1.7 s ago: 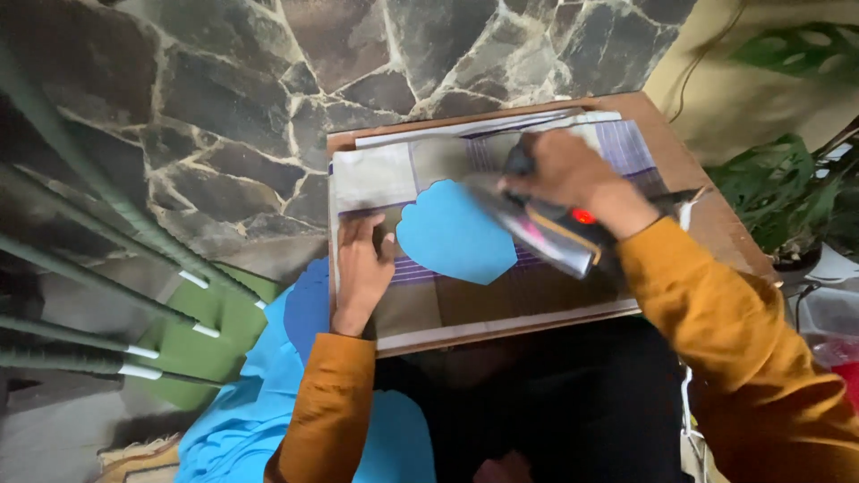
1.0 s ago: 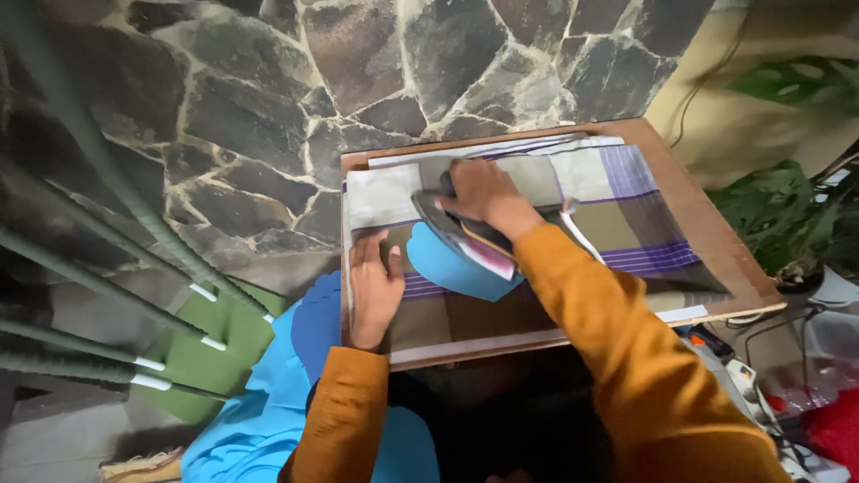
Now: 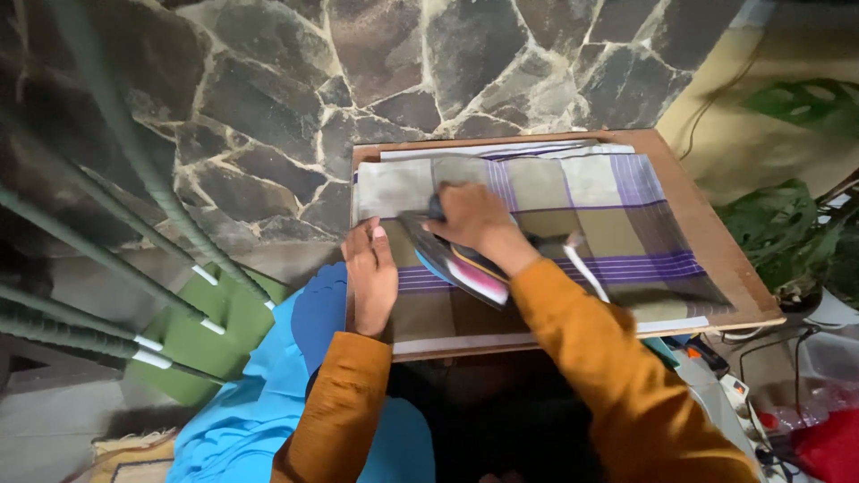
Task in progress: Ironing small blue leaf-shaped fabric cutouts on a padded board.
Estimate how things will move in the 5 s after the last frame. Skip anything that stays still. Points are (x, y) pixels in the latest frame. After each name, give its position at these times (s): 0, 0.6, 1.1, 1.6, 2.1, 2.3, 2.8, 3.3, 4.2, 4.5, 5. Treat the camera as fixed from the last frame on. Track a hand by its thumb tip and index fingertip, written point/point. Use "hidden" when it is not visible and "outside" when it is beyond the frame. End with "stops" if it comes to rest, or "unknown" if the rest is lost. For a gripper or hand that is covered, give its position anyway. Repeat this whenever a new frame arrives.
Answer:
dark grey clothes iron: (467, 258) (456, 253) (510, 244) (559, 226) (628, 214) (634, 205) (634, 205) (634, 205) (528, 261) (468, 240) (488, 283)
light blue leaf-shaped fabric cutout: (432, 264) (432, 264) (432, 264) (479, 250) (492, 223) (487, 189) (494, 196) (508, 229) (461, 261) stops
left hand: (378, 230)/(380, 221) (373, 233)/(373, 220) (420, 226)/(412, 229) (436, 221)/(421, 231) (451, 201)/(445, 197) (436, 176)/(435, 170) (424, 174)/(424, 171) (432, 254)/(448, 251) (424, 301)/(424, 284) (421, 307)/(425, 290) (378, 291)/(385, 278)
right hand: (426, 223)/(449, 203) (423, 219)/(445, 197) (477, 210)/(502, 185) (529, 191)/(552, 173) (537, 171)/(545, 133) (497, 193)/(500, 161) (509, 175)/(506, 174) (547, 244)/(519, 234) (491, 240)/(513, 215) (440, 220)/(455, 193) (462, 269)/(476, 243)

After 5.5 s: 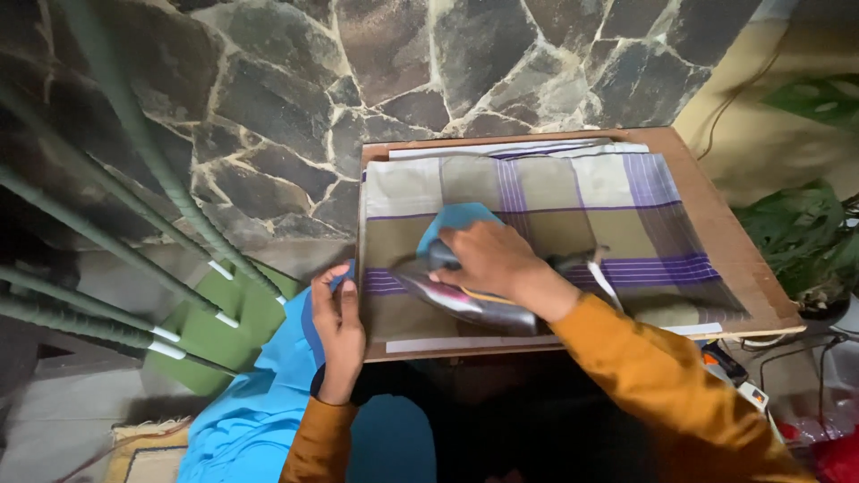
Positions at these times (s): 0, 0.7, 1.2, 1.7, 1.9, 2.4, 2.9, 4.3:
dark grey clothes iron: (472, 286) (464, 240) (507, 228) (508, 266) (464, 263) (502, 284) (497, 225) (620, 219)
light blue leaf-shaped fabric cutout: (459, 223) (459, 223) (459, 223) (459, 223) (459, 223) (459, 223) (459, 223) (514, 239)
left hand: (345, 284)/(347, 271) (445, 275)/(413, 238) (462, 281)/(434, 247) (408, 260)/(387, 235) (384, 266)/(369, 243) (385, 273)/(365, 251) (467, 322)/(454, 266) (501, 274)/(497, 277)
right hand: (439, 277)/(450, 248) (439, 220)/(458, 196) (488, 205)/(509, 184) (475, 248)/(496, 227) (433, 245)/(455, 228) (471, 273)/(490, 247) (469, 208)/(491, 187) (589, 191)/(614, 173)

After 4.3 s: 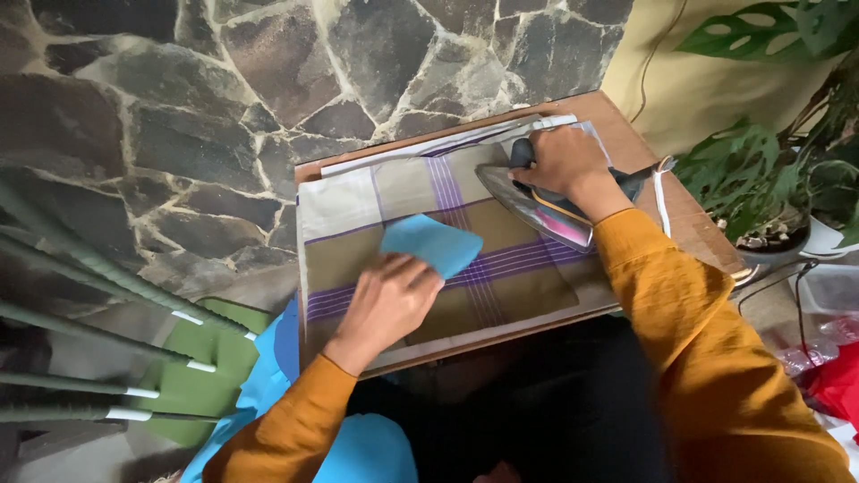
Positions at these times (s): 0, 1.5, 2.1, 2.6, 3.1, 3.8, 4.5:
dark grey clothes iron: (550, 196) (429, 253) (428, 275) (405, 270) (376, 277) (427, 224) (517, 189)
light blue leaf-shaped fabric cutout: (431, 244) (389, 288) (389, 288) (389, 288) (389, 288) (389, 288) (423, 262)
left hand: (435, 279)/(432, 283) (363, 293)/(353, 268) (340, 300)/(333, 281) (319, 299)/(316, 283) (293, 298)/(288, 277) (382, 257)/(376, 270) (374, 250)/(369, 252)
right hand: (517, 175)/(540, 152) (393, 241)/(414, 214) (397, 260)/(419, 229) (367, 255)/(389, 226) (340, 263)/(358, 234) (397, 203)/(415, 177) (460, 200)/(460, 175)

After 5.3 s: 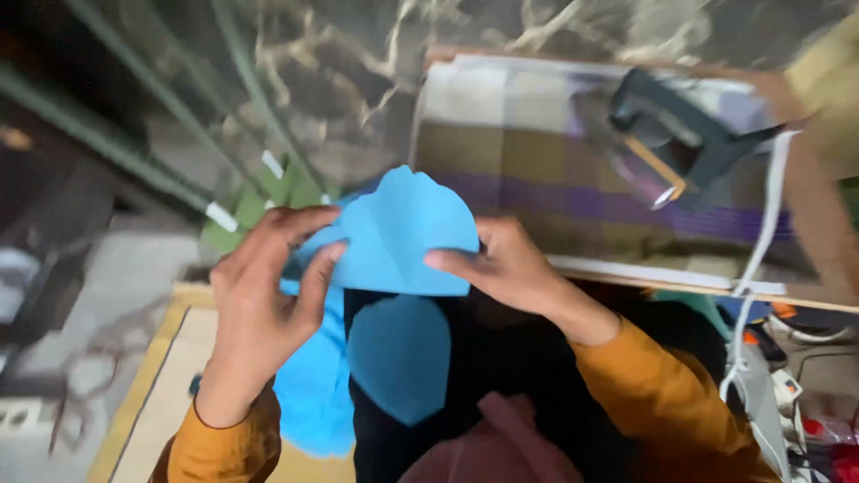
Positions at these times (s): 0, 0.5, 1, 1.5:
light blue leaf-shaped fabric cutout: (400, 236) (381, 375) (382, 377) (390, 371)
left hand: (339, 239)/(342, 212) (342, 344)/(335, 324) (344, 355)/(335, 331) (268, 405)/(238, 404)
right hand: (429, 263)/(451, 271) (410, 368)/(416, 370) (411, 374)/(413, 364) (455, 352)/(469, 323)

